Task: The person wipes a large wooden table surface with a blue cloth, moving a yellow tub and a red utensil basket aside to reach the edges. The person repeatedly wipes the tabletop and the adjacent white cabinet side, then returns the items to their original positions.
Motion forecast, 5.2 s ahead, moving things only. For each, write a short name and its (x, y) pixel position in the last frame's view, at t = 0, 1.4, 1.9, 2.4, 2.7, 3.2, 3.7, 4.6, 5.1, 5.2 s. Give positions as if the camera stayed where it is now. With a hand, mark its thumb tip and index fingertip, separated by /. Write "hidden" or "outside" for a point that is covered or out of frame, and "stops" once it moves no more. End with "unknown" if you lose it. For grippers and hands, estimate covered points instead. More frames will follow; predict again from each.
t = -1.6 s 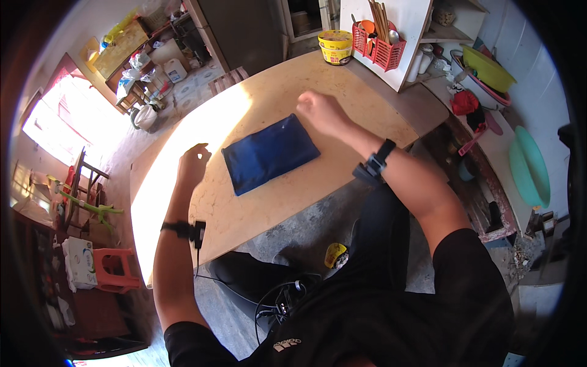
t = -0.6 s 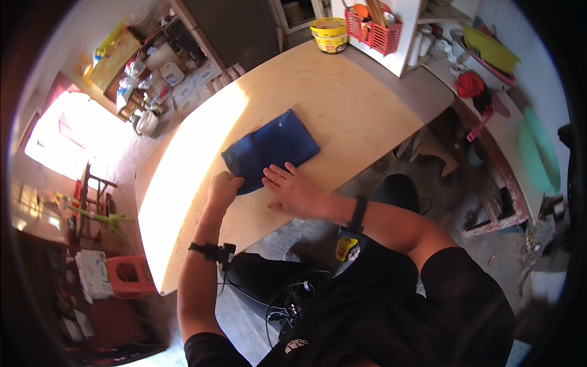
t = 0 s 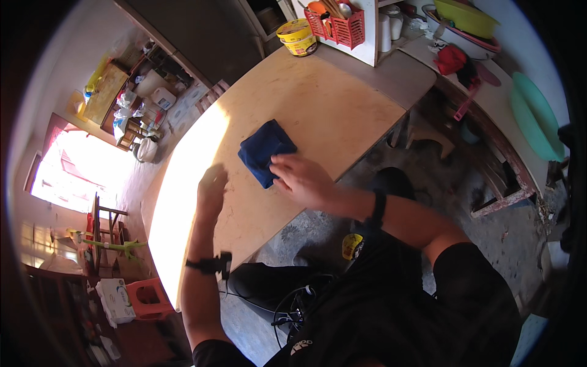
blue cloth: (267, 151) (413, 98) (301, 214) (393, 97) (331, 134) (393, 73) (410, 58) (342, 63) (332, 59) (339, 62)
left hand: (223, 171)/(223, 167) (208, 257)/(199, 249) (207, 253)/(196, 245) (207, 253)/(197, 248) (205, 256)/(195, 251) (211, 259)/(200, 253) (212, 263)/(200, 256) (213, 263)/(200, 256) stops
right hand: (276, 189)/(274, 168) (396, 104)/(410, 99) (283, 224)/(285, 218) (371, 113)/(379, 104) (310, 167)/(309, 143) (389, 88)/(392, 86) (396, 62)/(402, 55) (328, 77)/(331, 68) (321, 73)/(324, 63) (329, 76)/(333, 67)

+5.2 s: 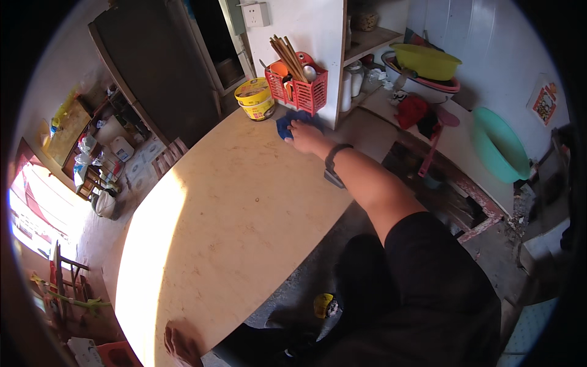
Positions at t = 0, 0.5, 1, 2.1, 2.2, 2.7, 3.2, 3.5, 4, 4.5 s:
blue cloth: (297, 124) (337, 144) (367, 159) (369, 116) (368, 116) (351, 133) (310, 217) (338, 180) (232, 279) (227, 244)
right hand: (287, 140)/(291, 129) (327, 162)/(330, 148) (357, 173)/(363, 161) (354, 109)/(362, 112) (353, 109)/(362, 111) (328, 141)/(334, 136) (302, 249)/(291, 229) (330, 181)/(330, 165) (231, 307)/(218, 294) (227, 263)/(217, 252)

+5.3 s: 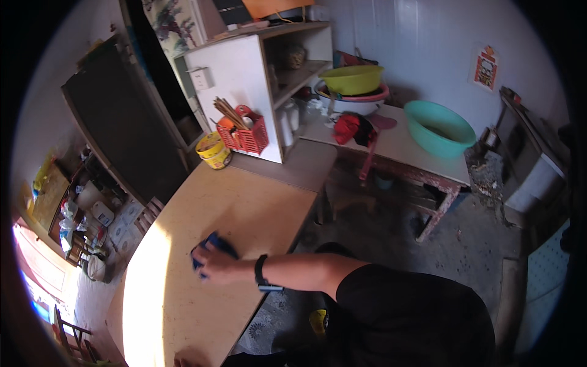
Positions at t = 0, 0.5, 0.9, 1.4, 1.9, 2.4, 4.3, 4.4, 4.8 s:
blue cloth: (213, 253) (259, 248) (289, 226) (244, 308) (288, 221) (226, 323) (188, 362) (190, 363) outside
left hand: (198, 365)/(182, 360) (195, 366)/(182, 362) outside/(181, 363) outside/(181, 362) outside/(181, 360) (196, 366)/(181, 360) (213, 358)/(183, 343) (212, 357)/(189, 344) outside
right hand: (205, 283)/(202, 273) (263, 271)/(252, 264) (279, 250)/(276, 234) (254, 326)/(240, 323) (282, 239)/(280, 224) (230, 349)/(218, 335) unknown

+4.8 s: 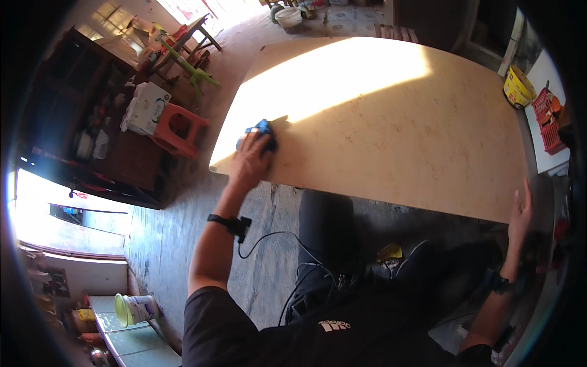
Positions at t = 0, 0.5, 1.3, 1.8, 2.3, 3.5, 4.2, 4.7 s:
blue cloth: (259, 139) (281, 163) (227, 118) (245, 76) (249, 66) (225, 182) (269, 221) hidden
left hand: (271, 153)/(266, 134) (287, 184)/(287, 169) (228, 113)/(224, 116) (247, 71)/(240, 72) (252, 62)/(246, 59) (222, 169)/(221, 172) (265, 204)/(274, 204) (308, 165)/(305, 159)
right hand: (519, 191)/(525, 179) (516, 203)/(521, 196) (522, 202)/(526, 198) (526, 217)/(529, 210) (528, 219)/(531, 212) (521, 193)/(526, 189) stops

